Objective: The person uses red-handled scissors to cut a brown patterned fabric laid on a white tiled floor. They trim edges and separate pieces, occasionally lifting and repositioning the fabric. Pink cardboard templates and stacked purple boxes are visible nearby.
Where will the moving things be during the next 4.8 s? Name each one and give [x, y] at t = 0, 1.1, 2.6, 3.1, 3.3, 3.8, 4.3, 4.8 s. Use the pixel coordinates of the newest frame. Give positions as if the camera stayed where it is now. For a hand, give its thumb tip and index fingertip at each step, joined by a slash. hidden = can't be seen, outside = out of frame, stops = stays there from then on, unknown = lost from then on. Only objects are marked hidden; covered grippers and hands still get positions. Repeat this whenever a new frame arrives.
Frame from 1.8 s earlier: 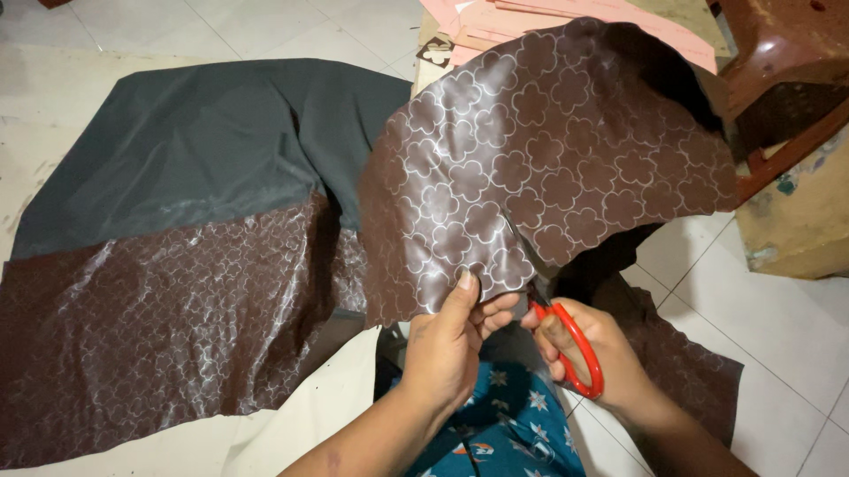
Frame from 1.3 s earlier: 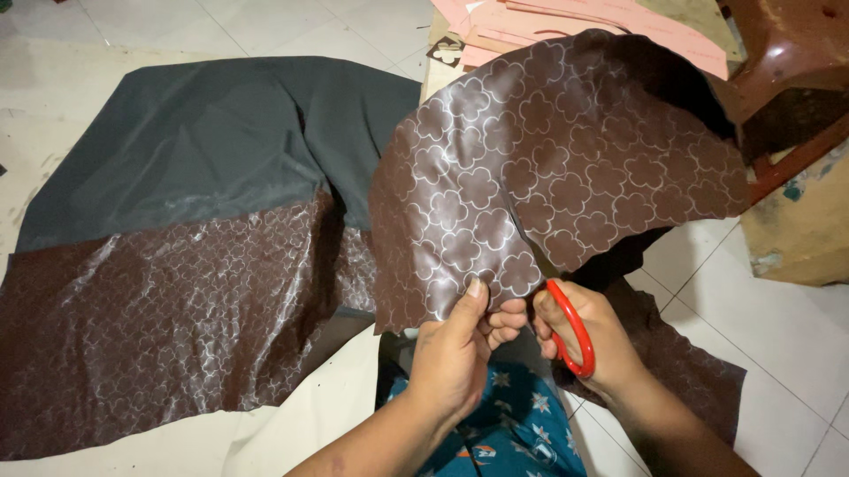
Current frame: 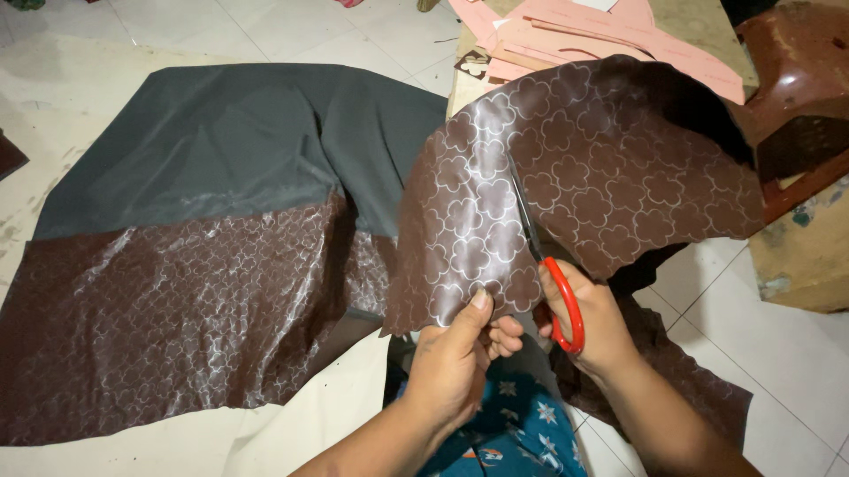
red-handled scissors: [544, 265] [535, 243] [548, 220] [561, 217] [539, 224] [527, 217] [524, 218] [518, 225]
long brown flower-patterned fabric: [617, 172] [618, 168] [624, 169] [632, 162] [628, 170] [629, 178] stops
small brown flower-patterned fabric piece: [458, 232] [453, 219] [404, 240] [392, 233] [396, 234] [396, 245] [395, 248] [399, 256]
left hand: [479, 297]/[509, 320] [425, 281]/[454, 277] [415, 305]/[430, 289] [390, 294]/[402, 282] [399, 303]/[412, 296] [399, 313]/[427, 309] [402, 319]/[425, 321] [408, 320]/[427, 305]
right hand: [546, 271]/[529, 272] [545, 248]/[523, 268] [565, 217]/[530, 244] [571, 220]/[552, 248] [556, 227]/[521, 250] [551, 213]/[531, 260] [542, 222]/[529, 254] [514, 233]/[501, 248]

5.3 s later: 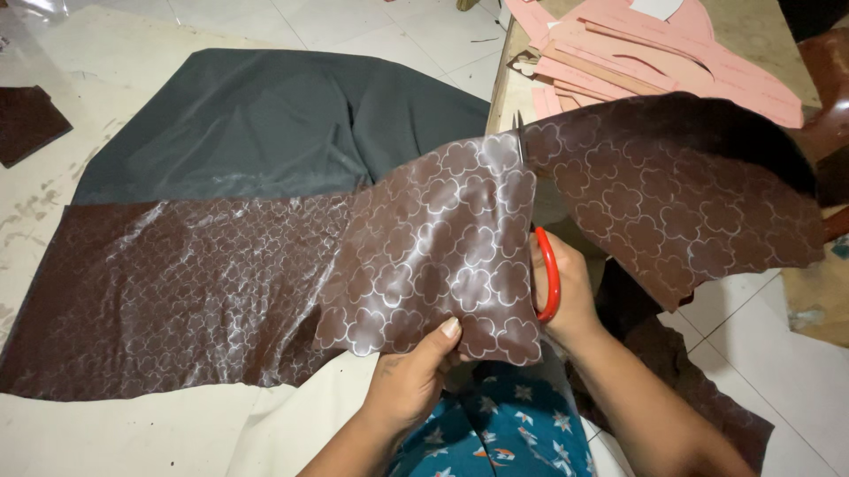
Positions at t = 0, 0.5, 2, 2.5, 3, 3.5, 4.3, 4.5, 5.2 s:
red-handled scissors: [540, 232] [595, 271] [812, 459] outside [753, 355] [716, 269] [801, 80] [835, 5] [652, 313]
long brown flower-patterned fabric: [677, 186] [646, 198] [646, 198] [646, 198] [664, 195] [639, 185] [628, 182] [615, 161] [600, 162]
small brown flower-patterned fabric piece: [438, 254] [445, 300] [715, 403] [817, 420] [730, 389] stops
left hand: [450, 323]/[470, 313] [419, 333]/[410, 289] [468, 361]/[476, 349] [488, 350]/[493, 343] [600, 246]/[601, 253] [616, 228]/[632, 228] [403, 198]/[405, 200] [385, 211]/[393, 201] [440, 238]/[469, 244]
right hand: [531, 247]/[513, 257] [541, 314]/[534, 281] [737, 431]/[756, 418] [791, 447]/[820, 453] [709, 324]/[732, 321] [704, 267]/[717, 263] outside [809, 33]/outside [624, 347]/[663, 326]

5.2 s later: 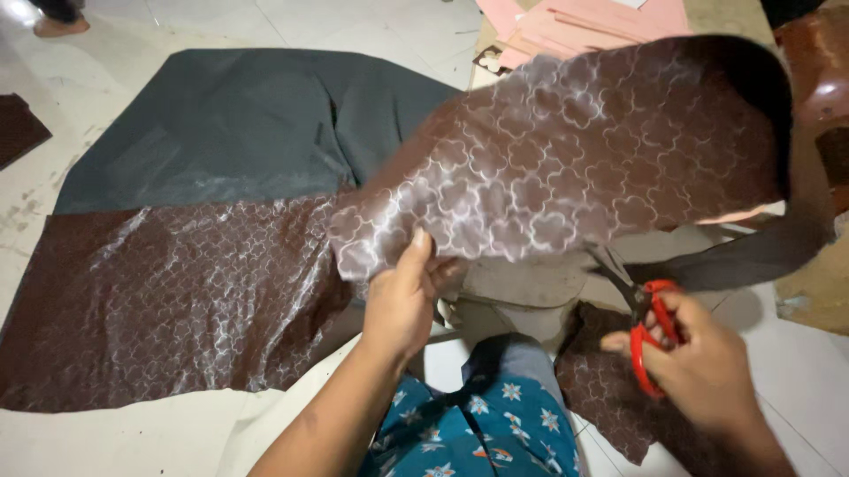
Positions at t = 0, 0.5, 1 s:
red-handled scissors: [642, 307] [633, 337] [598, 401]
long brown flower-patterned fabric: [584, 152] [595, 186] [598, 187]
left hand: [419, 237]/[452, 243] [429, 284]/[473, 290] [505, 295]/[517, 302]
right hand: [614, 343]/[653, 320] [616, 371]/[630, 340] [586, 431]/[586, 395]

